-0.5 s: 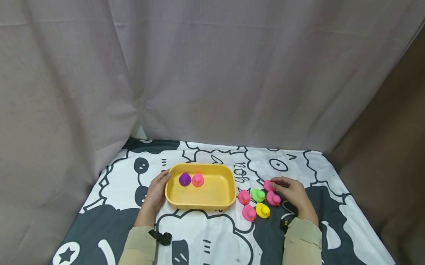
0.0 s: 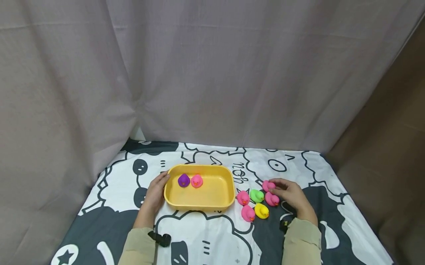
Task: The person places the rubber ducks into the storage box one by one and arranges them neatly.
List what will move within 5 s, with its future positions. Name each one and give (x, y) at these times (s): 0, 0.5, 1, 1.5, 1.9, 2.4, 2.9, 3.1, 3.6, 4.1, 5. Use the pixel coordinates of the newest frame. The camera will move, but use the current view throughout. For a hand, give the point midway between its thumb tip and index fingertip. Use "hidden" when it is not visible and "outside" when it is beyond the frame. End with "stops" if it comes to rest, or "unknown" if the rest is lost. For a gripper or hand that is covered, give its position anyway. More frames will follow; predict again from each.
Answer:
pink rubber duck: (268, 186) (268, 186) (268, 187) (269, 184) (270, 178) (270, 175) (258, 173) (250, 173) (237, 173) (232, 173) (225, 173)
right hand: (275, 184) (276, 183) (276, 183) (277, 181) (279, 175) (279, 171) (267, 170) (259, 170) (245, 170) (240, 170) (233, 170)

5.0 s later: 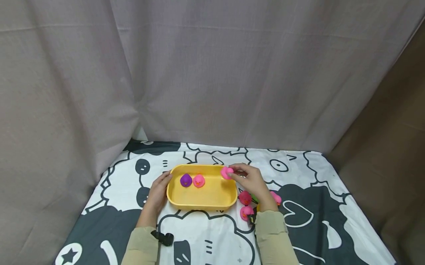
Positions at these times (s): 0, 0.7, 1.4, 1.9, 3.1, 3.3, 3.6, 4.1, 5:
pink rubber duck: (227, 173) (219, 175) (215, 178) (212, 178) stops
right hand: (235, 170) (228, 173) (222, 174) (218, 175) stops

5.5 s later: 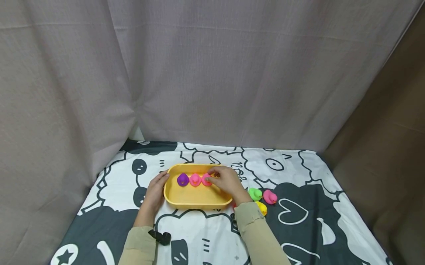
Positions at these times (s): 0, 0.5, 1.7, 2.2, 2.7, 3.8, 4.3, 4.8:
right hand: (214, 175) (215, 173) (222, 170) (248, 167) (264, 176) (263, 190) (263, 192) (263, 187)

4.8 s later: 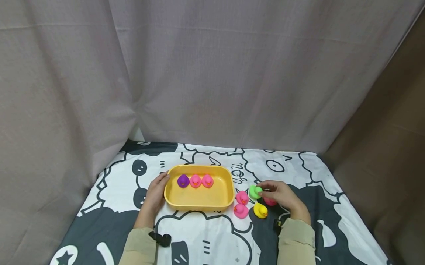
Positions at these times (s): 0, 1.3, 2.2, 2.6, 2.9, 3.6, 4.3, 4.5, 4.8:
green rubber duck: (255, 191) (249, 183) (231, 176) (223, 177) (221, 177) (218, 179) stops
right hand: (263, 189) (257, 179) (239, 172) (231, 173) (229, 174) (224, 177) stops

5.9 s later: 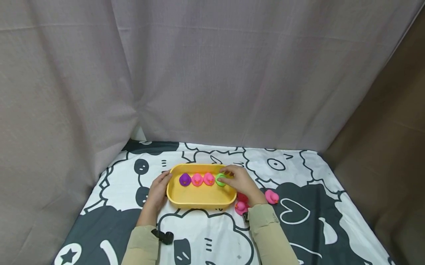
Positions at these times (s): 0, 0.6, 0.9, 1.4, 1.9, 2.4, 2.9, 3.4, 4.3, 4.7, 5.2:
pink rubber duck: (242, 197) (242, 197) (242, 197) (242, 197) (242, 197) (243, 196) (243, 197) (244, 194) (245, 190) (244, 187) (233, 183)
right hand: (226, 175) (227, 173) (229, 172) (239, 174) (252, 190) (250, 194) (249, 194) (251, 191) (254, 187) (252, 184) (242, 180)

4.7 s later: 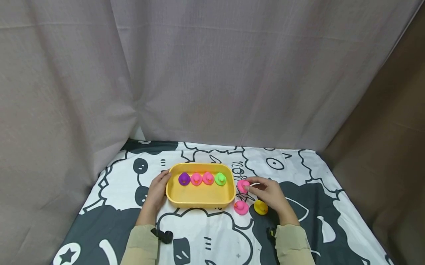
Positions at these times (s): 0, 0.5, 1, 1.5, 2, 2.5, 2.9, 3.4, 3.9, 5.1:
pink rubber duck: (243, 186) (233, 181) (208, 184) (188, 190) (182, 191) stops
right hand: (251, 183) (241, 179) (217, 181) (195, 185) (189, 186) (188, 188) (188, 188) (188, 188) (188, 187) (240, 181)

